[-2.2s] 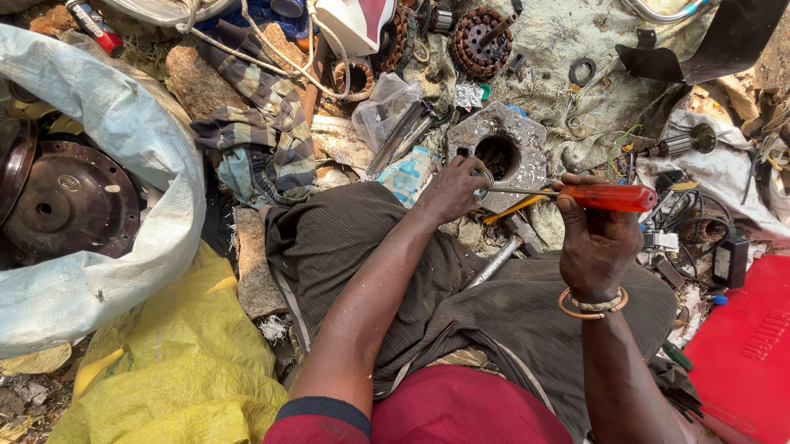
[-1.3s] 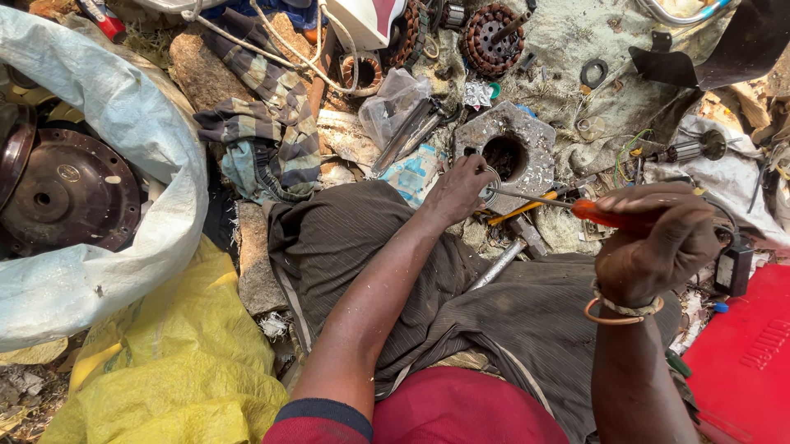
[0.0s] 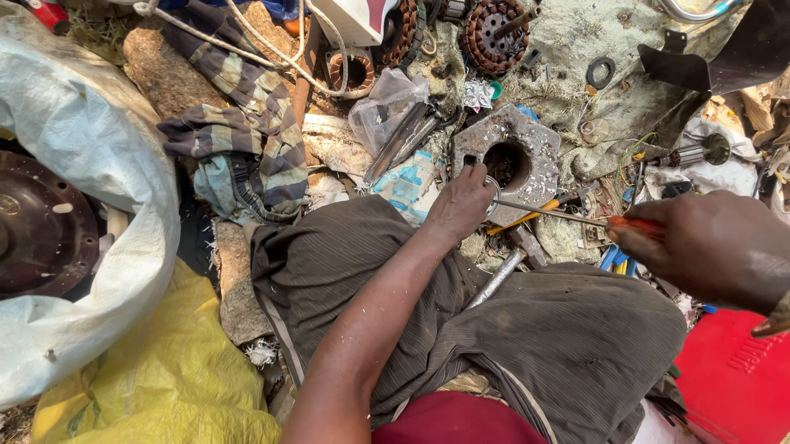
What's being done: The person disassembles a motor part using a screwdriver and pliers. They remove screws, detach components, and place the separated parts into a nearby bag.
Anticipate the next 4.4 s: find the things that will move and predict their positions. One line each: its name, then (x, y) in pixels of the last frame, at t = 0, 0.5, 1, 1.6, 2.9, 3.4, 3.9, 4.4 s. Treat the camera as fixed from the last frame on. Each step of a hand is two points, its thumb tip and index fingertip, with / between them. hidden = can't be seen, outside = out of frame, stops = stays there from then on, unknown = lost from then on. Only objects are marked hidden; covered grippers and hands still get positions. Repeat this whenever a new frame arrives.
red-handled screwdriver: (617, 226) (615, 221) (619, 233) (612, 235) (602, 251) (611, 239) stops
left hand: (472, 198)/(482, 195) (478, 203)/(482, 195) (477, 197)/(484, 195) (484, 212)/(482, 194) (477, 215)/(491, 189) (483, 216)/(490, 191) stops
right hand: (619, 231)/(638, 230) (625, 256)/(632, 226) (648, 273)/(621, 227) (621, 243)/(632, 228) (600, 262)/(608, 256) (617, 248)/(639, 247) (615, 242)/(631, 251) (615, 249)/(633, 230)

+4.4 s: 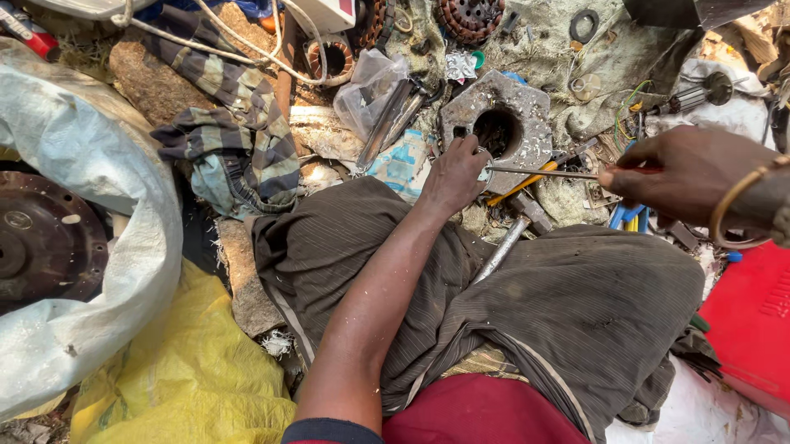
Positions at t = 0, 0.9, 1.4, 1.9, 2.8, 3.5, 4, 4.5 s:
red-handled screwdriver: (605, 178) (605, 190) (608, 177) (606, 183) (607, 165) (596, 183) (596, 185) (584, 170)
right hand: (605, 189)/(621, 170) (614, 197)/(617, 182) (609, 187)/(619, 173) (613, 188)/(631, 180) (639, 181)/(665, 151) (611, 209)/(623, 175) (618, 211)/(624, 171) (584, 190)/(609, 146)

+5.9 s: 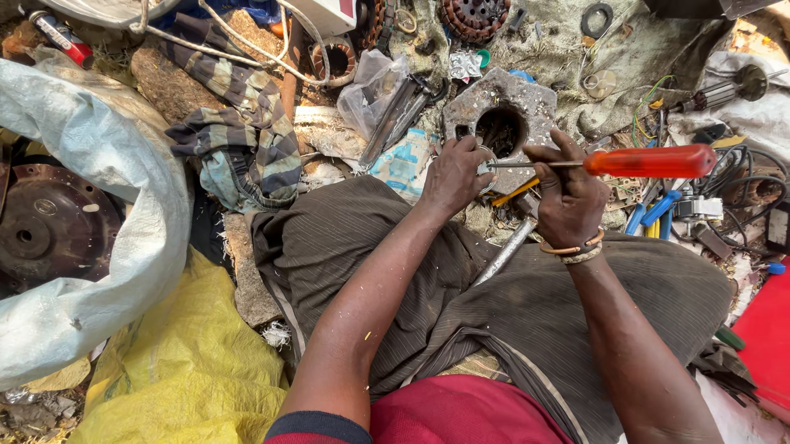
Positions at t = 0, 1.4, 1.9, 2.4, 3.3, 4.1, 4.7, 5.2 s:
red-handled screwdriver: (596, 163) (600, 159) (590, 174) (574, 164) (576, 156) (566, 162) (599, 153) (633, 186)
left hand: (493, 178)/(490, 157) (490, 176)/(490, 159) (491, 176)/(490, 156) (494, 175)/(487, 151) (491, 173)/(483, 155) (492, 176)/(482, 157) (496, 174)/(491, 153) (485, 164)/(487, 159)
right hand: (536, 164)/(553, 132) (589, 157)/(600, 144) (651, 174)/(632, 148) (696, 150)/(635, 180) (626, 186)/(633, 163) (600, 184)/(597, 151) (545, 143)/(573, 116) (602, 172)/(600, 172)

